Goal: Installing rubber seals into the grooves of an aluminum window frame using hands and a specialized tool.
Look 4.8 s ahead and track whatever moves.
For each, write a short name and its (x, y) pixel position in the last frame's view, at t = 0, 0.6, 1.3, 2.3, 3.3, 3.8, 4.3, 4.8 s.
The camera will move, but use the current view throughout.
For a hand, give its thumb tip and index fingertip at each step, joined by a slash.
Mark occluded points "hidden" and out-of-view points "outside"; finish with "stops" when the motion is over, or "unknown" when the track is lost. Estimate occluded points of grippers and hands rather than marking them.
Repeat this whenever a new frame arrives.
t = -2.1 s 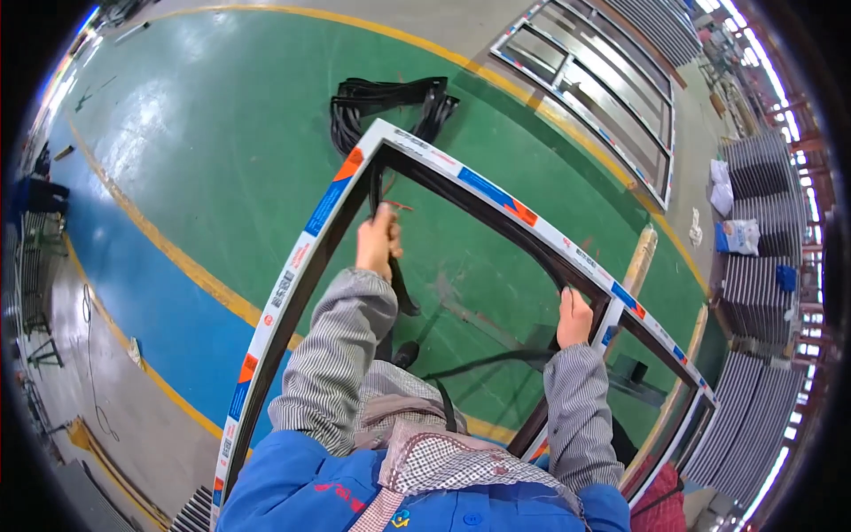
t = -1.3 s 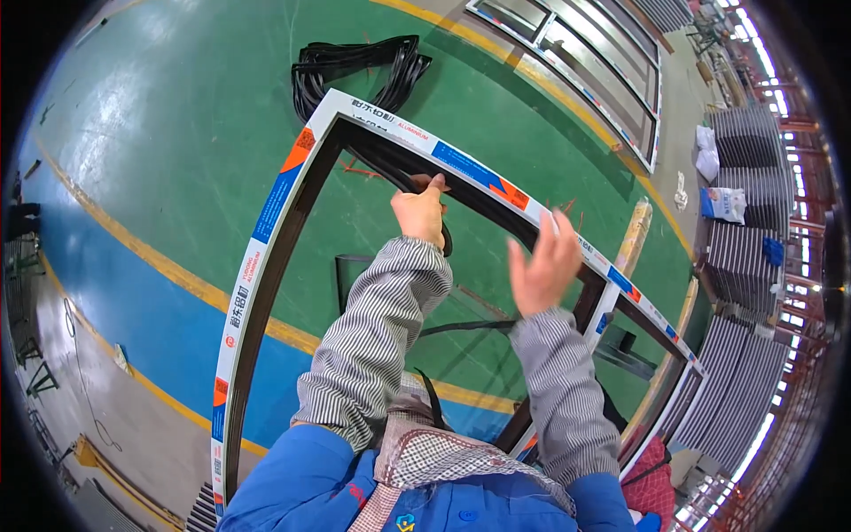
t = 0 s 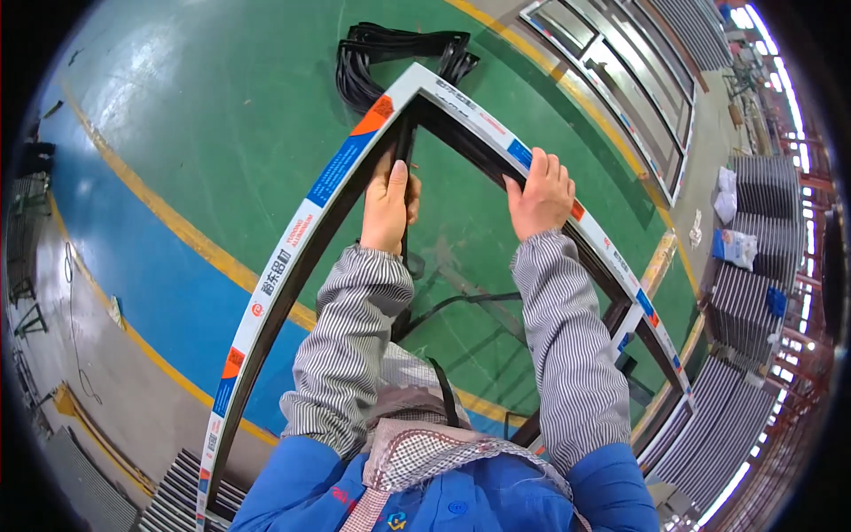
black rubber window seal: (404, 140) (405, 141) (411, 140) (421, 133) (340, 297) (288, 291) (288, 293) (309, 260)
left hand: (400, 162)/(400, 143) (393, 158)/(401, 153) (403, 161)/(418, 157) (420, 149)/(416, 129) (349, 354)/(345, 341) (286, 327)/(268, 322) (288, 328)/(273, 323) (292, 268)/(264, 234)
right hand: (510, 175)/(535, 149) (467, 136)/(488, 106) (458, 139)/(469, 93) (446, 122)/(461, 88) (346, 235)/(331, 265) (310, 246)/(314, 253) (310, 246)/(313, 251) (316, 244)/(317, 245)

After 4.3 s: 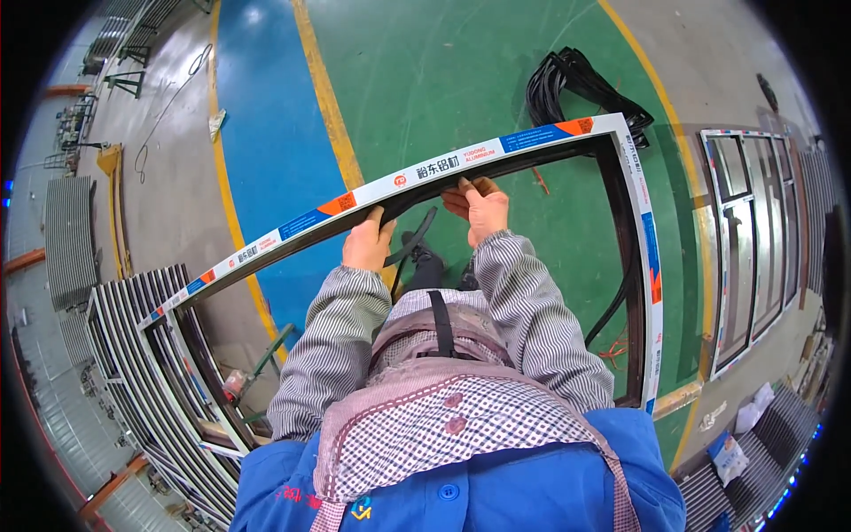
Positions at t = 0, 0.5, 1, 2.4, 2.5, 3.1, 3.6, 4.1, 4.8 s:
black rubber window seal: (415, 198) (454, 186) (461, 184) (356, 261) (344, 271) (226, 328) (178, 343) (189, 301) (198, 301)
left hand: (392, 223)/(380, 212) (438, 182)/(443, 142) (441, 185)/(444, 141) (342, 285)/(343, 267) (333, 297)/(334, 281) (266, 326)/(271, 320) (201, 372)/(208, 368) (200, 327)/(211, 323) (211, 285)/(218, 284)
right hand: (461, 178)/(460, 183) (466, 180)/(465, 182) (477, 175)/(468, 144) (432, 223)/(402, 183) (408, 228)/(377, 189) (233, 331)/(240, 323) (187, 310)/(183, 307) (214, 292)/(221, 286) (194, 295)/(180, 283)

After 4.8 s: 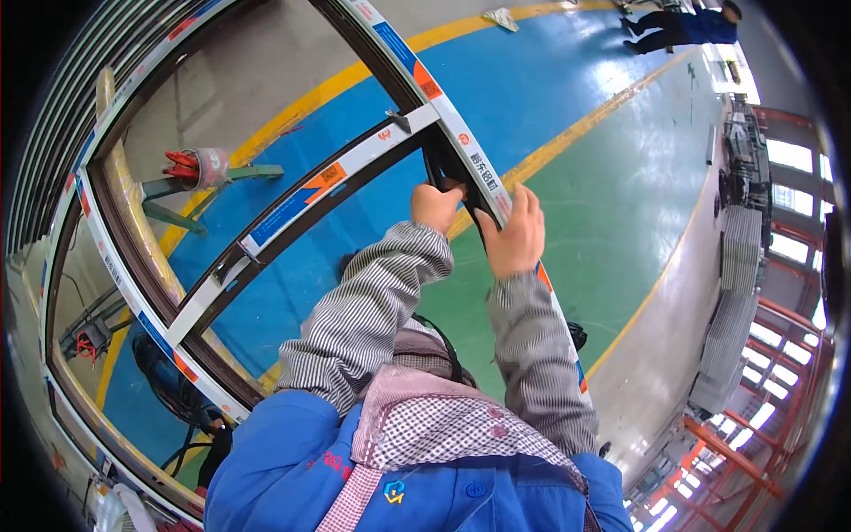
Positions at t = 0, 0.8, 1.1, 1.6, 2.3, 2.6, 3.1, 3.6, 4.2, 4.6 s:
black rubber window seal: (433, 160) (436, 167) (430, 162) (418, 153) (419, 144) (421, 148) (425, 146) (359, 215) (268, 247) (265, 250)
left hand: (464, 191)/(460, 196) (462, 187)/(456, 198) (450, 183)/(451, 187) (405, 172)/(404, 156) (408, 162)/(409, 146) (409, 159)/(409, 147) (410, 153)/(419, 155) (340, 221)/(353, 234) (254, 289)/(241, 281) (249, 286)/(234, 279)
right hand: (491, 211)/(515, 187) (486, 202)/(503, 180) (480, 194)/(500, 178) (474, 180)/(495, 170) (459, 159)/(481, 150) (454, 149)/(478, 140) (448, 143)/(471, 128) (354, 249)/(336, 258) (306, 215)/(308, 218) (304, 215)/(309, 217)

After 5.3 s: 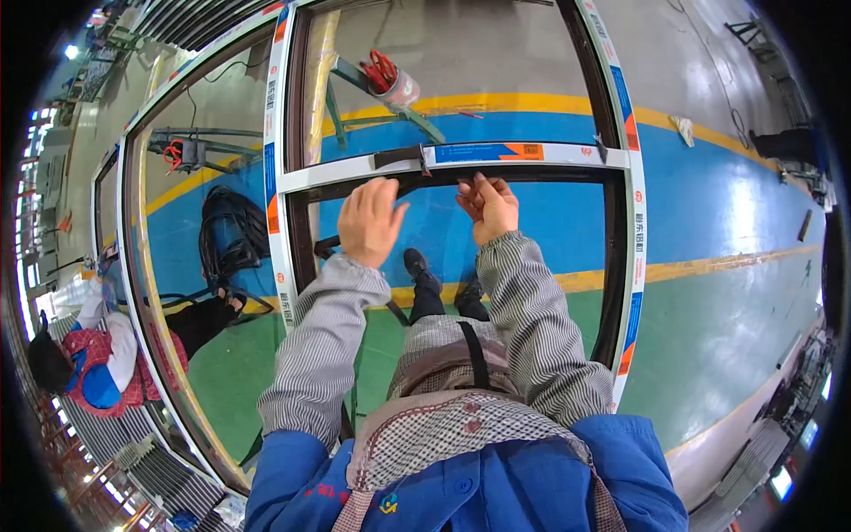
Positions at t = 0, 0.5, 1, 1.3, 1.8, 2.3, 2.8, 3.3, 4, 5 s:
black rubber window seal: (425, 180) (461, 175) (394, 197) (400, 203) (378, 204) (356, 264) (319, 190) (330, 197) (334, 198) (345, 189)
left hand: (408, 202)/(398, 176) (448, 174)/(457, 135) (456, 162)/(462, 132) (408, 242)/(367, 242) (400, 258)/(377, 253) (386, 346)/(390, 325) (341, 243)/(333, 225) (348, 233)/(329, 220) (351, 238)/(333, 224) (343, 211)/(344, 209)
right hand: (480, 172)/(480, 177) (492, 184)/(498, 160) (494, 172)/(486, 137) (461, 217)/(441, 185) (385, 212)/(359, 198) (397, 233)/(377, 221) (368, 201)/(335, 183) (314, 181)/(302, 154) (333, 184)/(315, 155) (420, 280)/(410, 263)

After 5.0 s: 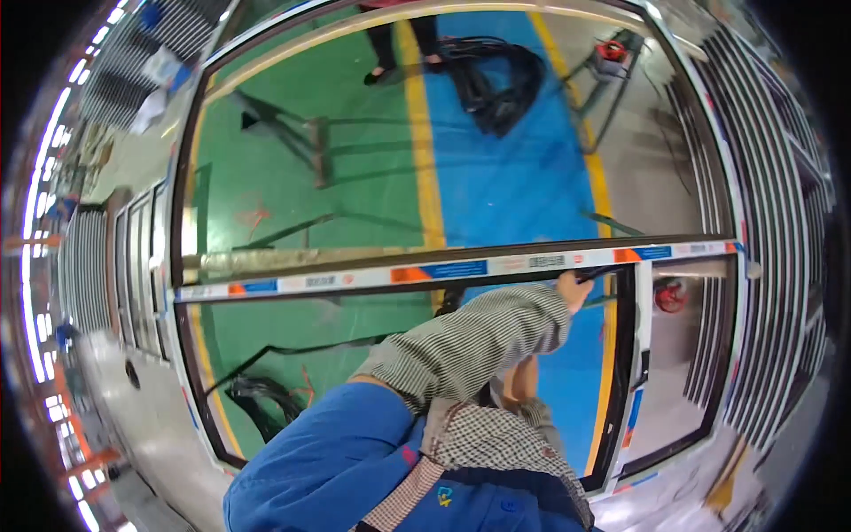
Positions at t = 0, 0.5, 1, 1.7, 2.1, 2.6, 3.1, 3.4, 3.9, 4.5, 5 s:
black rubber window seal: (596, 273) (455, 303) (435, 268) (462, 267) (479, 269) (386, 295) (295, 321) (306, 325) (194, 328) (193, 301) (191, 296)
left hand: (589, 283)/(583, 275) (416, 338)/(415, 338) (402, 293)/(392, 275) (453, 282)/(464, 258) (463, 273)/(475, 238) (476, 274)/(490, 246) (253, 355)/(239, 343) (254, 357)/(252, 358) (162, 369)/(163, 359) (192, 343)/(190, 333) (197, 340)/(198, 334)
right hand: (525, 348)/(534, 333) (508, 283)/(487, 288) (484, 267)/(484, 270) (485, 270)/(485, 269) (500, 273)/(506, 251) (509, 270)/(508, 242) (527, 263)/(537, 228) (414, 306)/(427, 280) (233, 352)/(212, 316) (219, 327)/(215, 312) (237, 320)/(222, 309)

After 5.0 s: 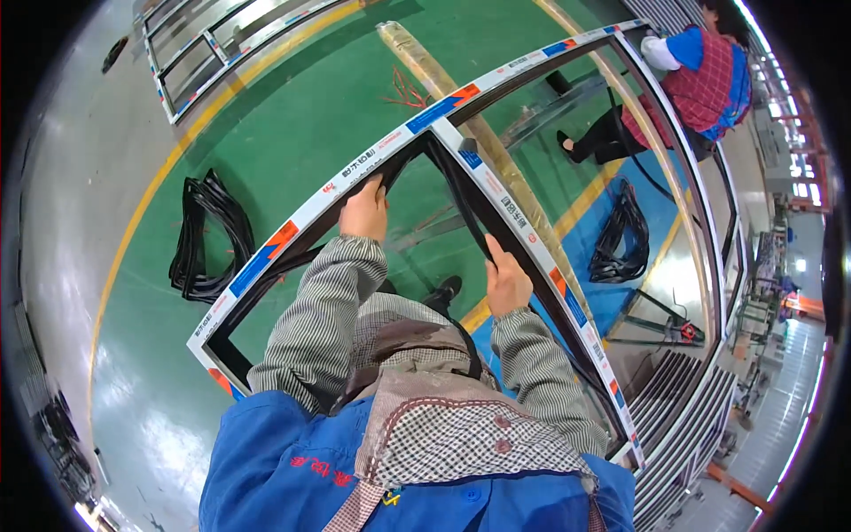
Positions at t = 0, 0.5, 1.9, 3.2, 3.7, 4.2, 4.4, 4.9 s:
black rubber window seal: (428, 142) (439, 155) (436, 148) (440, 153) (441, 151) (442, 155) (442, 151) (420, 156)
left hand: (382, 190)/(380, 179) (479, 207)/(478, 216) (444, 185)/(446, 181) (461, 174)/(465, 188) (471, 181)/(467, 197) (468, 183)/(468, 200) (457, 184)/(454, 186) (401, 174)/(416, 172)
right hand: (488, 266)/(489, 238) (502, 255)/(509, 229) (475, 200)/(499, 160) (485, 216)/(512, 178) (485, 205)/(506, 176) (481, 208)/(500, 179) (473, 191)/(490, 158) (447, 160)/(467, 130)

